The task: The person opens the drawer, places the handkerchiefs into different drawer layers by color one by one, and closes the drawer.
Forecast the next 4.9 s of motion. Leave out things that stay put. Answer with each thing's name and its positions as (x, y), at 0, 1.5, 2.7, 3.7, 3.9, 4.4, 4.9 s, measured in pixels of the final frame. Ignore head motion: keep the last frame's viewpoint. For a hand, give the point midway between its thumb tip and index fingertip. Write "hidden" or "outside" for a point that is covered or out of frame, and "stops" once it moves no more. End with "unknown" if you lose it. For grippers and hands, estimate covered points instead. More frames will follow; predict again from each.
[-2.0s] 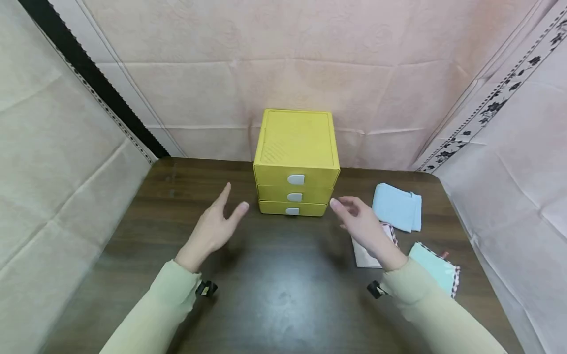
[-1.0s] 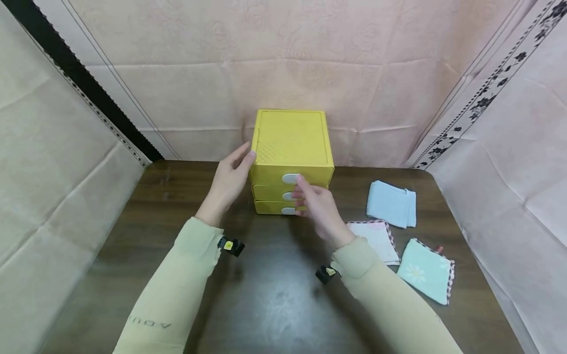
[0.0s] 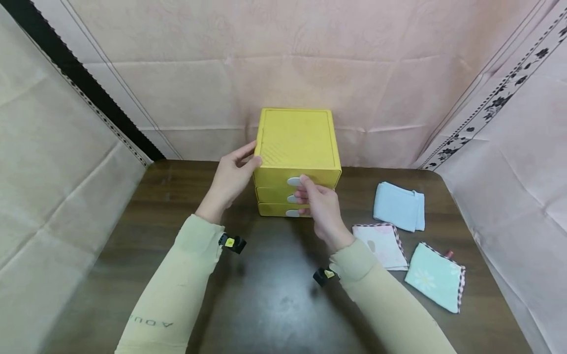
yellow drawer with white handle: (297, 179) (294, 216) (295, 223) stops
right hand: (296, 183) (295, 225) (357, 237) (409, 242) (417, 245) (424, 255) (426, 258)

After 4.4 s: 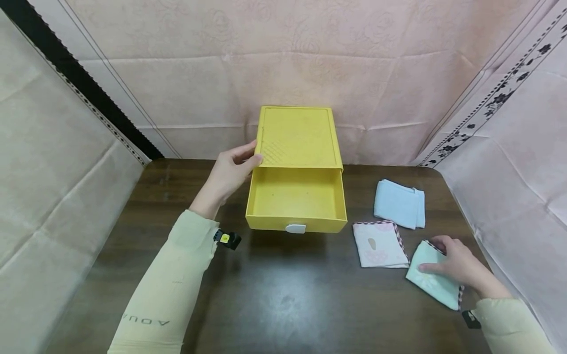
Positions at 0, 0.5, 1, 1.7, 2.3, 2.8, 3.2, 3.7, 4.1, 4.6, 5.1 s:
mint green daisy handkerchief: (434, 275) (434, 276) (435, 275) (442, 262) (448, 228) (413, 193) (375, 174) (318, 170) (291, 186) (294, 194) (294, 195)
right hand: (425, 253) (427, 256) (428, 256) (440, 246) (458, 217) (428, 181) (392, 158) (333, 150) (296, 171) (302, 182) (308, 178)

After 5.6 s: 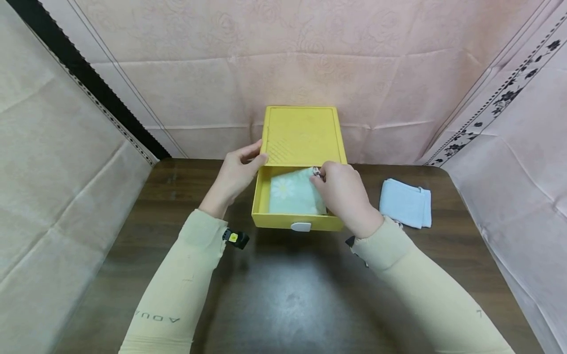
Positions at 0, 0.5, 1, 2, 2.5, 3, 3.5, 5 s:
yellow drawer with white handle: (300, 220) (300, 220) (300, 220) (300, 220) (302, 221) (303, 219) (303, 216) (303, 176)
right hand: (315, 183) (317, 187) (314, 177) (299, 242) (298, 236) (299, 230) (300, 225) (297, 181)

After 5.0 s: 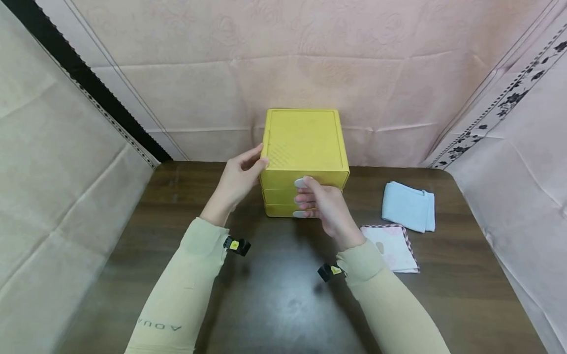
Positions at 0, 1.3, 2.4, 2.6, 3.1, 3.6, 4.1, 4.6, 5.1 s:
yellow drawer with white handle: (298, 198) (301, 198) (302, 213) (303, 216) (304, 224) (303, 240) (303, 246) stops
right hand: (298, 185) (299, 202) (299, 220) (300, 224) (301, 232) (301, 249) (302, 255) (304, 257) (354, 256)

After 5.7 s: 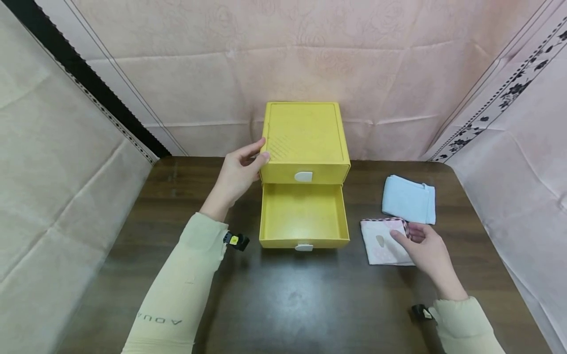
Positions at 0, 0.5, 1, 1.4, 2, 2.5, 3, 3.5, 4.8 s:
white and pink handkerchief: (387, 242) (387, 242) (387, 241) (387, 242) (386, 241) (386, 242) (386, 245) (392, 221) (294, 212)
right hand: (401, 229) (401, 229) (399, 230) (397, 231) (396, 233) (391, 234) (393, 232) (405, 208) (299, 199)

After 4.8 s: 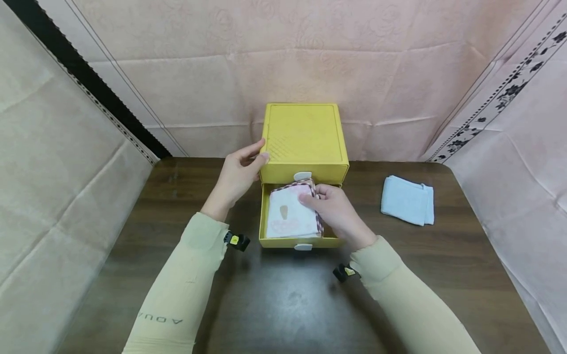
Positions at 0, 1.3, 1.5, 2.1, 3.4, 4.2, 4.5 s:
right hand: (298, 199) (306, 199) (306, 200) (317, 206) (297, 260) (294, 250) (293, 248)

